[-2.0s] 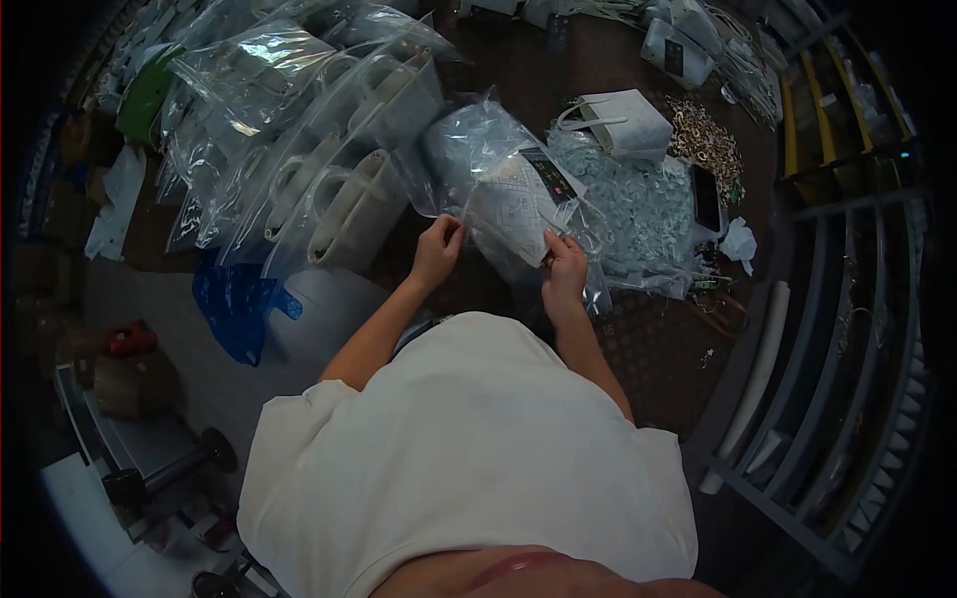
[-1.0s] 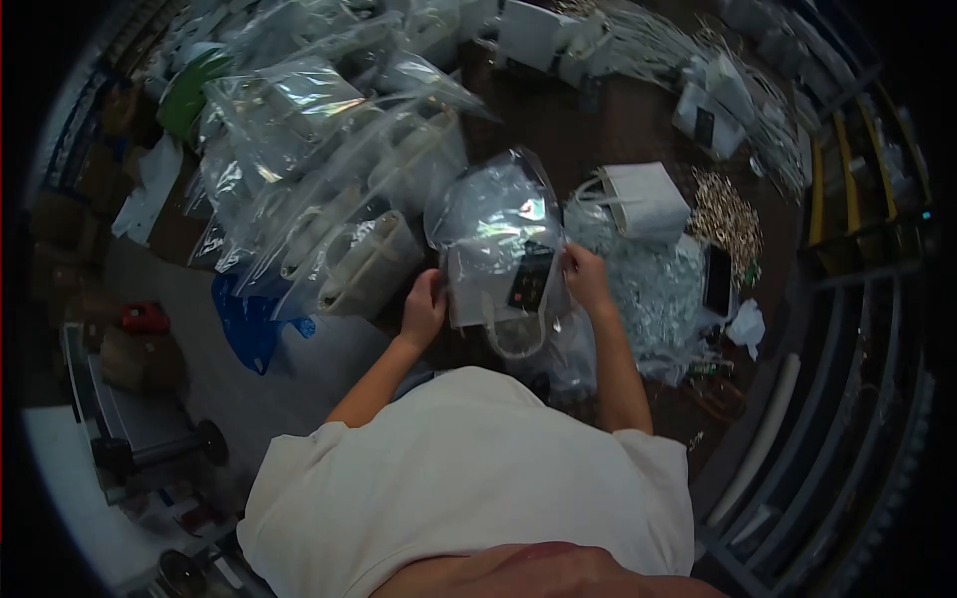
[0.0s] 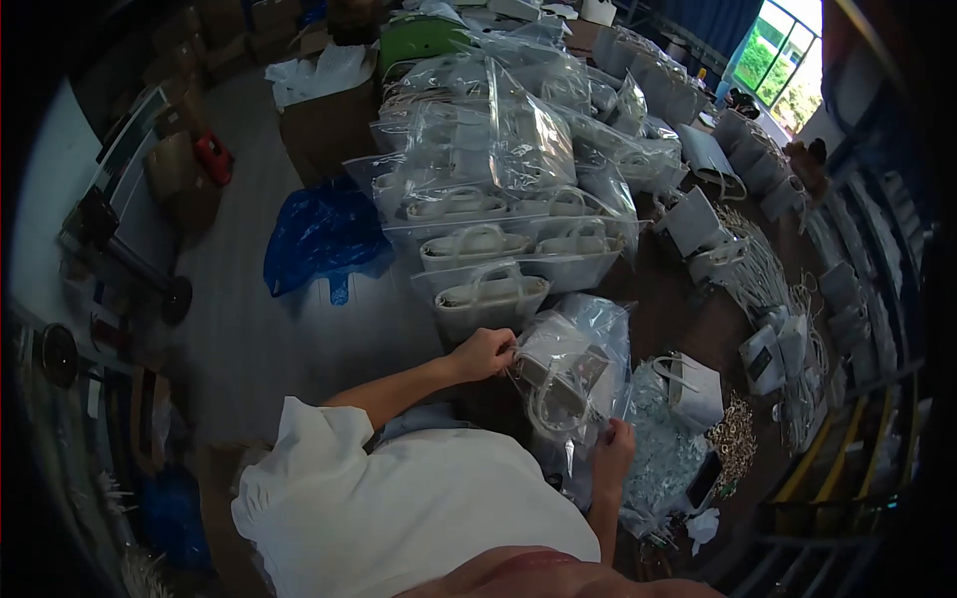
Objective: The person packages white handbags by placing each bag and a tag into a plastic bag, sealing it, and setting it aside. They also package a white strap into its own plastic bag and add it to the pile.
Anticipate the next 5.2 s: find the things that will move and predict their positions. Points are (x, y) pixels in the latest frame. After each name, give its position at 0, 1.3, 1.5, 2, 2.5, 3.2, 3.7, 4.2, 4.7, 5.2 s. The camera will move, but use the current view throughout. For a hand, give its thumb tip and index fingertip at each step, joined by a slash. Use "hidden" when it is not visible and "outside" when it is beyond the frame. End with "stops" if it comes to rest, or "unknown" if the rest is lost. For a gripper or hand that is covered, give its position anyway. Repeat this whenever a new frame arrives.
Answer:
white handbag with dark tag: (561, 366) (498, 398) (501, 399) (484, 378) (483, 374) (515, 399) (510, 405) (580, 201) (543, 148) (543, 148)
clear plastic zip bag: (565, 381) (502, 398) (507, 400) (479, 369) (476, 368) (518, 401) (513, 404) (584, 201) (545, 146) (545, 146)
clear plastic zip bag: hidden hidden hidden hidden hidden hidden hidden hidden (587, 398) (635, 491)
left hand: (513, 353)/(513, 352) (428, 329)/(442, 332) (474, 350)/(487, 323) (566, 438)/(562, 434) (568, 444)/(569, 442) (449, 334)/(456, 333) (480, 399)/(507, 367) (548, 142)/(551, 157) (624, 322)/(629, 328) (641, 477)/(681, 432)
right hand: (606, 428)/(613, 422) (584, 442)/(589, 438) (579, 443)/(584, 440) (580, 451)/(588, 444) (586, 446)/(590, 444) (608, 430)/(612, 429) (615, 440)/(615, 431) (601, 466)/(598, 460) (564, 463)/(573, 467) (689, 497)/(682, 481)

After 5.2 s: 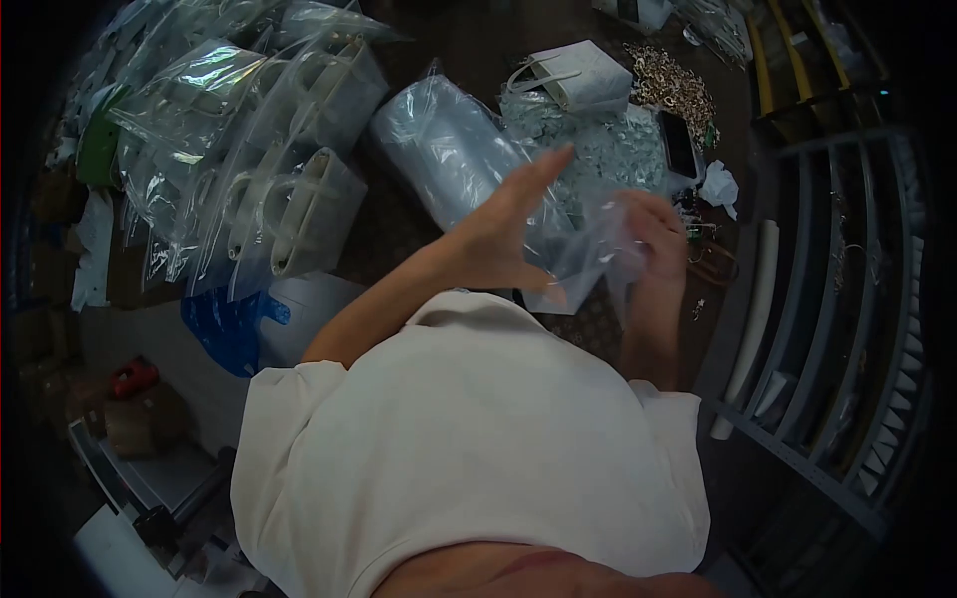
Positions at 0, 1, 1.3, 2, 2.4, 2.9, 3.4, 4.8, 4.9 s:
white handbag with dark tag: (582, 78) (582, 78) (582, 78) (582, 78) (582, 78) (582, 78) (582, 78) (484, 180) (478, 187)
clear plastic zip bag: (586, 254) (507, 176) (504, 181) (496, 197) (486, 198) (493, 187) (461, 161) (438, 137) (436, 138)
left hand: (569, 243)/(561, 155) (373, 149)/(364, 131) (459, 174)/(467, 165) (473, 227)/(470, 211) (448, 198)/(451, 199) (423, 199)/(426, 195) (390, 115)/(395, 120) (421, 173)/(417, 163) (405, 191)/(402, 181)
right hand: (661, 211)/(633, 196) (527, 175)/(529, 175) (506, 177)/(500, 179) (486, 215)/(492, 224) (476, 222)/(482, 231) (557, 140)/(561, 144) (466, 245)/(456, 215) (519, 190)/(505, 185) (516, 200)/(503, 194)

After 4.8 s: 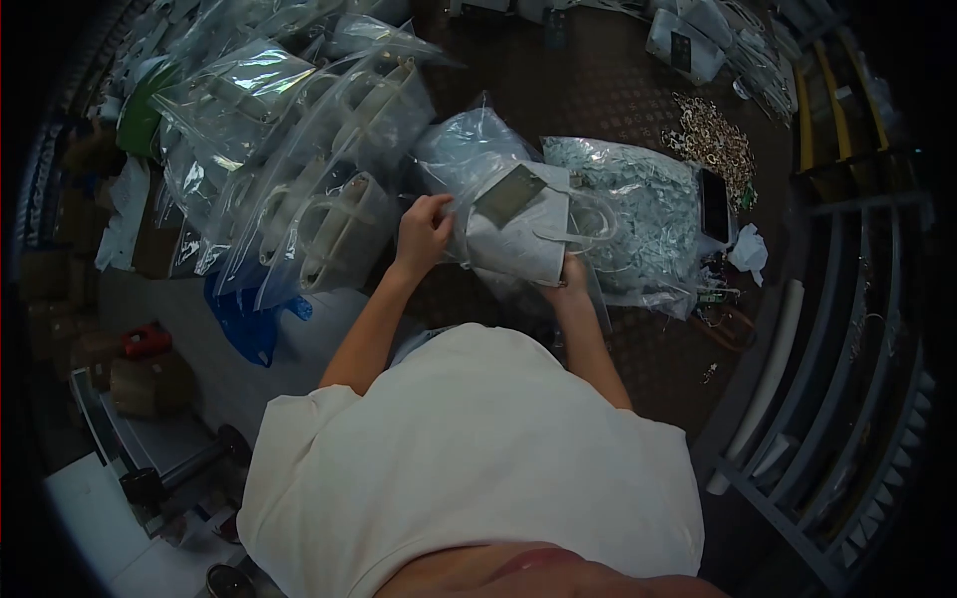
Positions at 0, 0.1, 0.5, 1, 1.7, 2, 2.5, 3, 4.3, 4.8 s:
white handbag with dark tag: (519, 224) (512, 230) (508, 233) (490, 227) (483, 231) (478, 229) (476, 217) (471, 254) (409, 328) (396, 330)
clear plastic zip bag: (478, 179) (476, 181) (473, 191) (479, 188) (474, 180) (474, 184) (475, 178) (472, 247) (402, 320) (396, 322)
left hand: (457, 214)/(454, 203) (440, 229)/(438, 219) (453, 256)/(446, 236) (467, 251)/(475, 236) (476, 249)/(487, 237) (445, 263)/(433, 235) (433, 241)/(418, 222) (407, 329)/(407, 327) (314, 313)/(320, 331) (299, 321)/(304, 339)
right hand: (551, 240)/(538, 233) (547, 249)/(536, 240) (536, 262)/(525, 260) (476, 325)/(475, 324) (529, 254)/(535, 235) (546, 245)/(560, 229) (547, 216)/(549, 198) (550, 320)/(549, 317) (503, 329)/(504, 325) (512, 314)/(498, 308)

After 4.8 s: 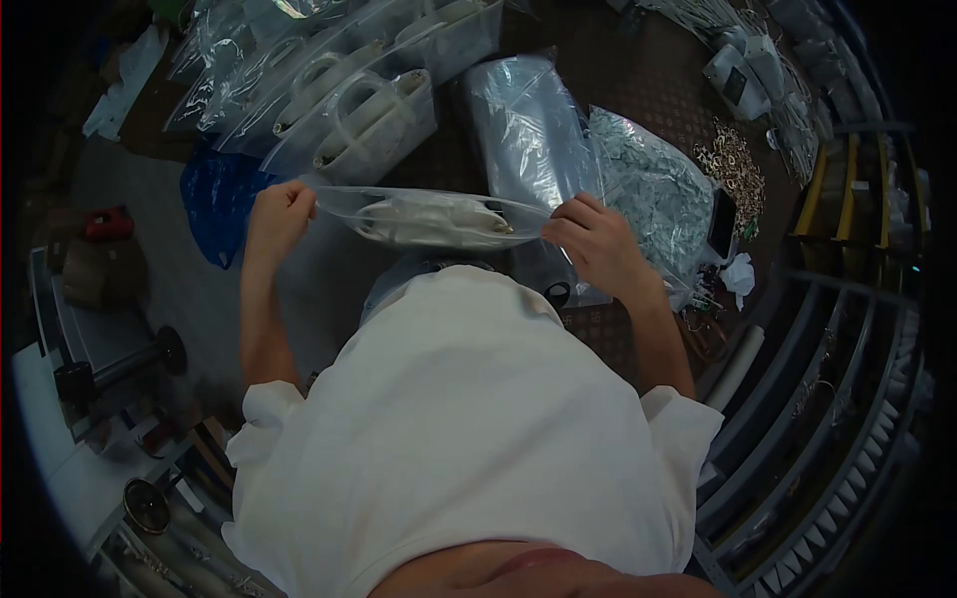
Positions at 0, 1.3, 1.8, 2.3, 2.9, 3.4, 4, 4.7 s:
white handbag with dark tag: (434, 221) (424, 225) (448, 213) (440, 218) (475, 206) outside outside outside
clear plastic zip bag: (431, 215) (415, 217) (474, 212) (448, 216) (487, 204) outside outside outside
clear plastic zip bag: hidden hidden hidden hidden hidden hidden (541, 156) (605, 253)
left hand: (310, 193)/(308, 215) (554, 225)/(553, 219) (414, 197)/(419, 188) (328, 191)/(325, 190) (444, 174)/(445, 171) outside (511, 216)/(514, 207) (584, 251)/(600, 201)
right hand: (556, 241)/(548, 229) (569, 227)/(574, 222) (593, 207)/(596, 206) (584, 199)/(587, 198) (619, 204)/(613, 194) (613, 255)/(610, 247) (551, 259)/(563, 256) (676, 246)/(655, 210)

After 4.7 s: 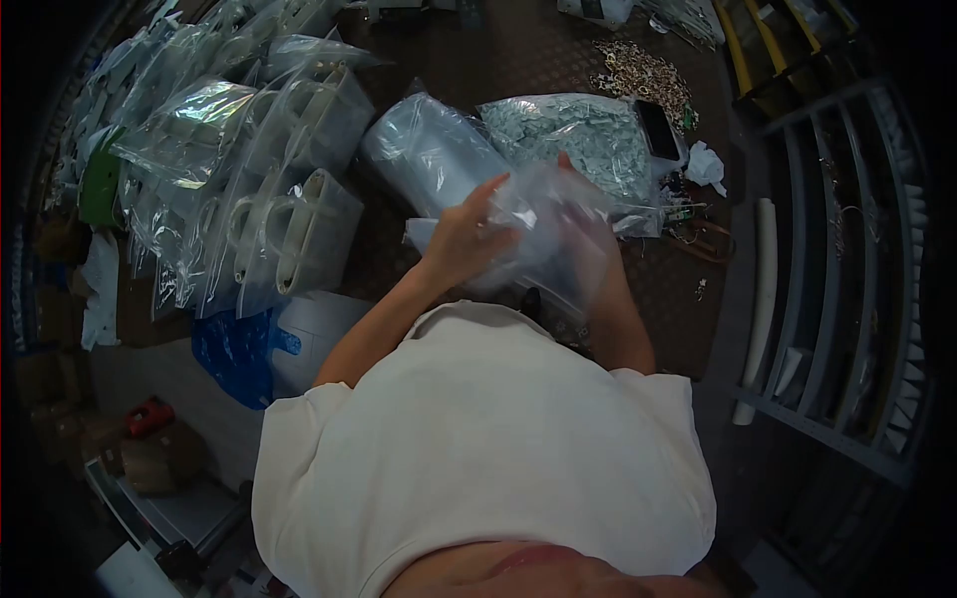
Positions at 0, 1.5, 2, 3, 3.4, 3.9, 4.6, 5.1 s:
clear plastic zip bag: (531, 232) (495, 174) (493, 153) (466, 178) (439, 122) (414, 149) stops
clear plastic zip bag: (516, 236) (339, 128) (455, 95) stops
white handbag with dark tag: outside outside outside outside outside outside (565, 66) (601, 58)
left hand: (513, 240)/(502, 190) (359, 133)/(357, 131) (513, 198)/(511, 166) (400, 160)/(402, 165) (366, 75)/(361, 77) (462, 169)/(461, 164) stops
right hand: (586, 184)/(554, 166) (526, 191)/(530, 202) (500, 176)/(508, 190) (531, 148)/(544, 114) (466, 221)/(463, 190) outside (585, 68)/(588, 70) outside

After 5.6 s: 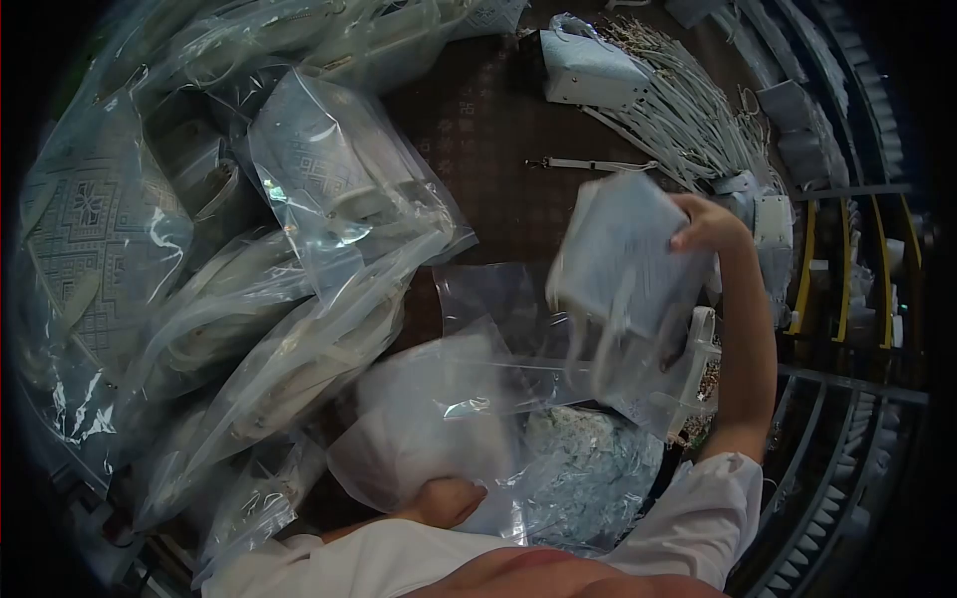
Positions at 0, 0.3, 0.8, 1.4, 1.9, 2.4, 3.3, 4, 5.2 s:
clear plastic zip bag: (426, 419) (421, 423) (426, 420) (434, 431) (427, 475) (415, 489) (436, 565) (451, 559) (383, 532)
white handbag with dark tag: (628, 254) (589, 334) stops
white handbag with dark tag: (592, 69) (592, 69) (588, 80) (674, 332) (462, 470) (469, 491) (428, 424) (444, 394) (367, 462)
left hand: (481, 499)/(482, 493) (481, 500)/(481, 494) (480, 498)/(481, 492) (487, 492)/(487, 488) (473, 497)/(466, 489) (452, 504)/(447, 495) (454, 574)/(456, 565) (414, 575)/(413, 570) (323, 558)/(326, 554)
right hand: (671, 246)/(638, 211) (579, 128)/(596, 79) (588, 73)/(593, 92) (685, 411)/(639, 373) (518, 567)/(521, 553) outside/(506, 597) (467, 545)/(467, 533) (454, 521)/(457, 514) (456, 561)/(456, 553)

